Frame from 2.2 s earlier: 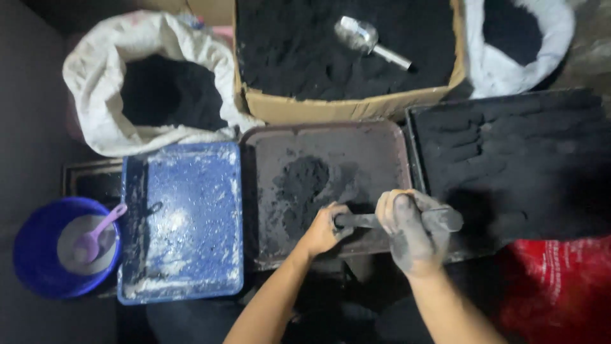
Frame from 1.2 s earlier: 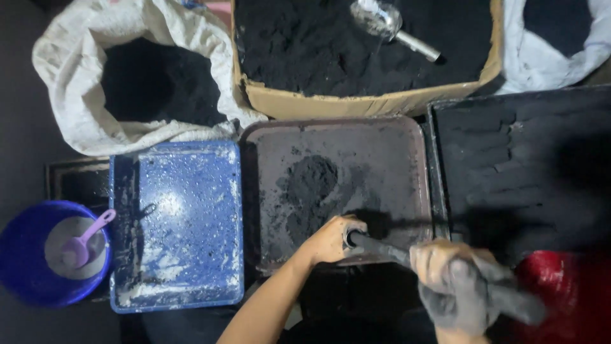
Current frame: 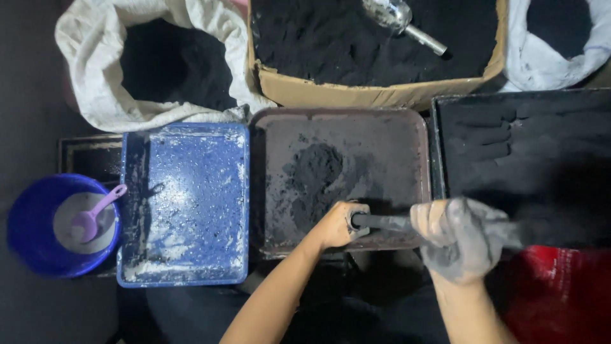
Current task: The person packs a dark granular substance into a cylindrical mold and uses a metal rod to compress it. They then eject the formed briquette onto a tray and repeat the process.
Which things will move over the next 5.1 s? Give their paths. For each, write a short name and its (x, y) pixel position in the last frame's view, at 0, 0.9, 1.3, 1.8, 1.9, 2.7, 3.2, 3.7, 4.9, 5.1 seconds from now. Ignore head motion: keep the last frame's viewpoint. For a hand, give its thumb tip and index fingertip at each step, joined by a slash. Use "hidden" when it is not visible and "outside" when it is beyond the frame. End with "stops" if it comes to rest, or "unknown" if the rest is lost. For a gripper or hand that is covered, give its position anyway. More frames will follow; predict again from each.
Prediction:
long dark metal rod: (425, 226) (409, 256) (417, 272) (413, 214) (414, 224) (424, 238) (421, 253) (403, 250) (413, 263) (420, 251)
right hand: (453, 209)/(451, 245) (400, 248)/(410, 246) (410, 248)/(412, 287) (424, 169)/(431, 182) (427, 176)/(435, 187) (441, 204)/(449, 217) (404, 221)/(429, 265) (391, 248)/(402, 271) (412, 245)/(420, 273) (438, 236)/(443, 263)

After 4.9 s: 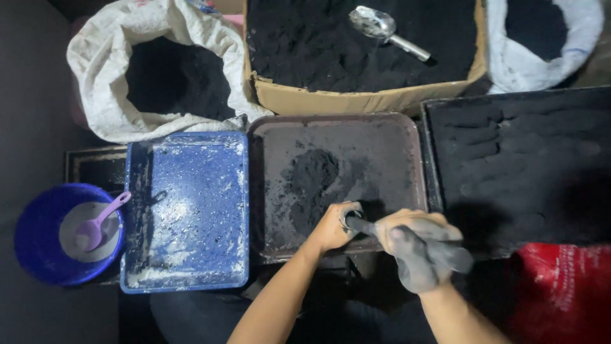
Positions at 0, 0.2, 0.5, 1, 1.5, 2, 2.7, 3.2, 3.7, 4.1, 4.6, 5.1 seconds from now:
silver cylindrical metal mold: (349, 221) (350, 218) (351, 219) (352, 218) (349, 218) (351, 217) (357, 225) (347, 226) (335, 195) (351, 176) (361, 150) (376, 149)
long dark metal rod: (399, 238) (407, 228) (395, 249) (415, 236) (405, 208) (395, 225) (518, 283) (476, 278) (444, 274) (411, 247) (413, 236) (394, 231)
left hand: (358, 224)/(359, 221) (361, 221)/(360, 218) (355, 225)/(361, 220) (364, 223)/(362, 219) (365, 224)/(360, 218) (356, 222)/(359, 217) (369, 232)/(361, 216) (358, 222)/(348, 219) (330, 181)/(338, 184) (360, 167)/(357, 174) (366, 141)/(370, 145) (388, 140)/(385, 149)
right hand: (397, 220)/(406, 248) (422, 212)/(428, 238) (392, 241)/(399, 272) (400, 220)/(407, 237) (387, 194)/(392, 212) (385, 210)/(402, 228) (571, 285)/(522, 299) (461, 278)/(447, 291) (430, 303)/(431, 278) (405, 272)/(404, 268) (417, 265)/(406, 288) (409, 272)/(401, 279)

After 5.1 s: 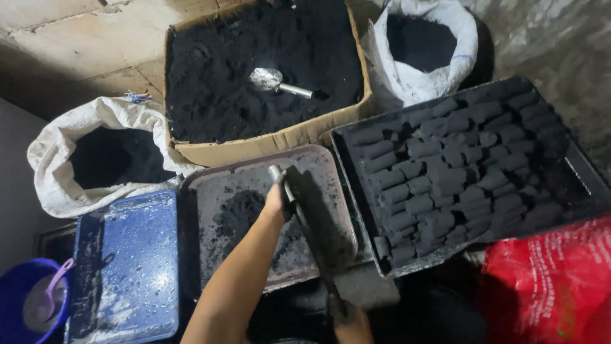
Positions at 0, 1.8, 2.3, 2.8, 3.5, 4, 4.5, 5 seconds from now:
silver cylindrical metal mold: (281, 182) (293, 179) (294, 182) (323, 204) (318, 215) (274, 229) (206, 201) (200, 228)
long dark metal rod: (318, 256) hidden hidden (335, 261) (329, 264) (298, 281) (290, 282) (293, 214)
left hand: (285, 171)/(293, 180) (305, 182)/(306, 189) (306, 185)/(305, 188) (327, 212)/(325, 216) (331, 221)/(326, 226) (288, 232)/(288, 238) (215, 211)/(212, 217) (197, 246)/(184, 230)

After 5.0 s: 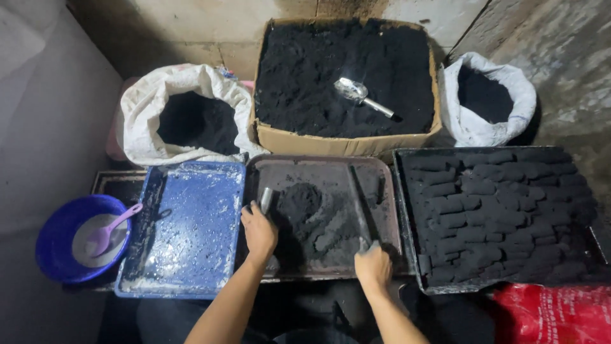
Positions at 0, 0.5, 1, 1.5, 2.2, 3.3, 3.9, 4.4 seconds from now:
black cylindrical briquette: (375, 187) (375, 187) (375, 187) (375, 187) (375, 187) (375, 187) (394, 177) hidden
left hand: (264, 219)/(254, 201) (276, 238)/(259, 222) (280, 241)/(263, 225) (282, 246)/(264, 227) stops
right hand: (364, 240)/(368, 251) (362, 232)/(375, 233) (365, 192)/(386, 195) (371, 196)/(381, 196) (368, 205)/(371, 196) (303, 212)/(300, 199) (381, 172)/(391, 177) (368, 179)/(383, 180)

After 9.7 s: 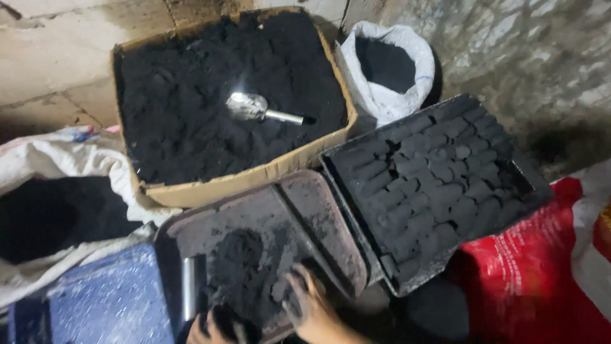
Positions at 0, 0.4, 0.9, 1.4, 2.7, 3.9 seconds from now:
small heap of black charcoal mixture: (238, 265) (238, 265) (242, 261) (245, 264) (250, 270) (241, 267)
left hand: (229, 313)/(214, 309) (255, 319)/(207, 304) (273, 294)/(226, 262) (242, 263)/(239, 245) (247, 295)/(230, 250) (236, 279)/(225, 259)
right hand: (286, 302)/(286, 276) (292, 285)/(292, 257) (259, 254)/(260, 228) (252, 267)/(240, 242) (265, 281)/(257, 243) (253, 282)/(242, 250)

